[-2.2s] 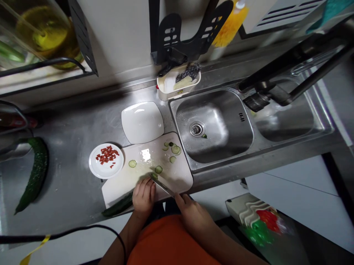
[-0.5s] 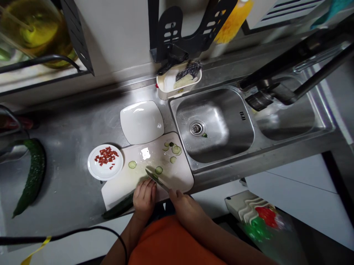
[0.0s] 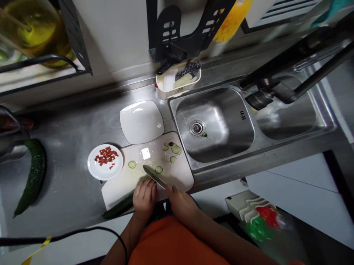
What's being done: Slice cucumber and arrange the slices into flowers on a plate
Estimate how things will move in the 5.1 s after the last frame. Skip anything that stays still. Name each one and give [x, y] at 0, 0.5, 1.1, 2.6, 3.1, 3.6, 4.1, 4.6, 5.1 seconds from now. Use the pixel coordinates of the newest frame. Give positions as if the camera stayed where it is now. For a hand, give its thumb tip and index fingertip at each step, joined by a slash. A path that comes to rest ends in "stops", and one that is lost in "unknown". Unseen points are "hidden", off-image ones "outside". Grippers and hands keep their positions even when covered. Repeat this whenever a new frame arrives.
kitchen knife: [158, 180] [160, 179] [167, 191] [161, 184] [158, 180] [162, 178] [166, 190] stops
right hand: [174, 194]/[167, 192] [179, 195]/[170, 191] [188, 210]/[177, 204] [179, 201]/[171, 198] [175, 195]/[168, 193] [180, 195]/[171, 190] [187, 210]/[176, 201] stops

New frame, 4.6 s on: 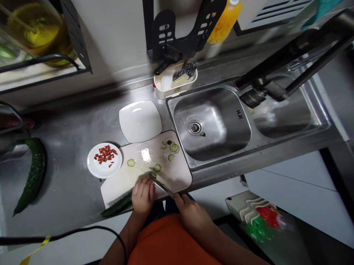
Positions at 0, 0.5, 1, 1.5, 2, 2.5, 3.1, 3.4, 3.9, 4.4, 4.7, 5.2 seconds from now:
kitchen knife: [165, 188] [165, 188] [162, 185] [159, 181] [157, 178] [160, 178] [165, 190] [165, 190] [164, 189] [162, 186] [161, 184] [158, 179]
right hand: [185, 208]/[175, 200] [184, 206]/[174, 200] [181, 202]/[172, 199] [176, 197]/[168, 195] [173, 193]/[166, 191] [179, 198]/[170, 192] [185, 207]/[175, 201] [185, 207]/[175, 202] [183, 205]/[174, 201] [181, 204]/[172, 200] [179, 202]/[170, 198] [173, 194]/[167, 193]

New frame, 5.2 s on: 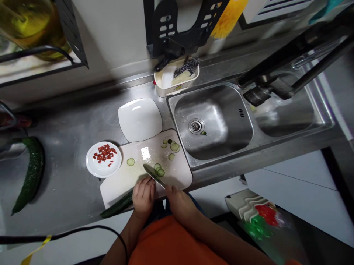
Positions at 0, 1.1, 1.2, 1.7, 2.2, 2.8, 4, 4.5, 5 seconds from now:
kitchen knife: [158, 179] [160, 182] [162, 185] [164, 190] [164, 190] [163, 188] [158, 179] [163, 188] [165, 191]
right hand: [173, 194]/[167, 192] [180, 201]/[172, 196] [181, 202]/[172, 199] [185, 207]/[175, 203] [185, 207]/[175, 205] [182, 204]/[173, 201] [176, 196]/[168, 192] [181, 205]/[173, 201] [184, 208]/[174, 204]

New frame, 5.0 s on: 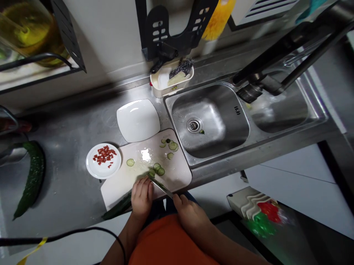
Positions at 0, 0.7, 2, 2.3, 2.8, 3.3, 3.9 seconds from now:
kitchen knife: [165, 190] [165, 190] [160, 185] [158, 182] [156, 179] [159, 178] [164, 189]
right hand: [185, 206]/[175, 202] [184, 205]/[175, 203] [178, 200]/[170, 199] [175, 198]/[169, 196] [171, 192]/[166, 192] [177, 195]/[169, 190] [183, 204]/[173, 201]

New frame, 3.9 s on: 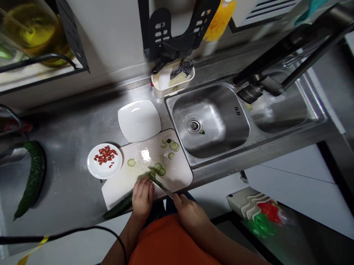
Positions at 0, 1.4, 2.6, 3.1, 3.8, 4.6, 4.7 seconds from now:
kitchen knife: [165, 189] [161, 185] [157, 179] [155, 181] [154, 179] [158, 181] [158, 183]
cucumber with a cut end: [127, 202] [127, 203] [127, 203] [125, 206] [124, 207] [92, 211] [93, 211]
left hand: [151, 185]/[153, 180] [151, 185]/[153, 180] [152, 185]/[154, 178] [150, 186]/[152, 181] [150, 187]/[152, 180] [115, 195]/[114, 184] [114, 195]/[114, 184]
right hand: [184, 204]/[175, 201] [179, 202]/[171, 199] [173, 194]/[167, 192] [170, 196]/[165, 196] [169, 193]/[164, 193] [177, 192]/[169, 190] [177, 192]/[169, 189]

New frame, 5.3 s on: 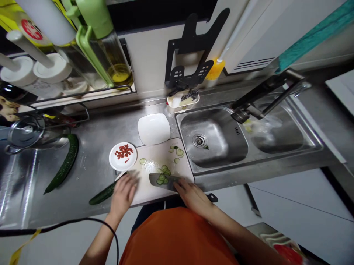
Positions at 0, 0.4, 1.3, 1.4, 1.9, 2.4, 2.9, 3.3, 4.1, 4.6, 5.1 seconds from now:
kitchen knife: [166, 183] [170, 179] [175, 190] [175, 190] [172, 188] [175, 179] [170, 182] [165, 181] [166, 184] [171, 185] [172, 184]
thin cucumber slice: hidden hidden [161, 166] [161, 165] [161, 168] [154, 173] [153, 174] [153, 174] [153, 174] [144, 164] [143, 161]
left hand: [136, 187]/[138, 178] [168, 189]/[170, 180] [162, 168]/[163, 163] [162, 168]/[162, 165] [159, 167]/[158, 168] [153, 173]/[155, 171] [149, 174]/[151, 174] [149, 174]/[150, 175] [149, 174]/[150, 176] [143, 166]/[143, 166] [155, 168]/[156, 166]
right hand: [184, 191]/[175, 187] [185, 188]/[176, 184] [194, 199]/[185, 196] [194, 198]/[186, 196] [189, 197]/[181, 195] [189, 190]/[181, 185] [181, 192]/[178, 191] [178, 193]/[175, 194] [182, 197]/[175, 194] [190, 200]/[182, 199] [191, 200]/[181, 197]

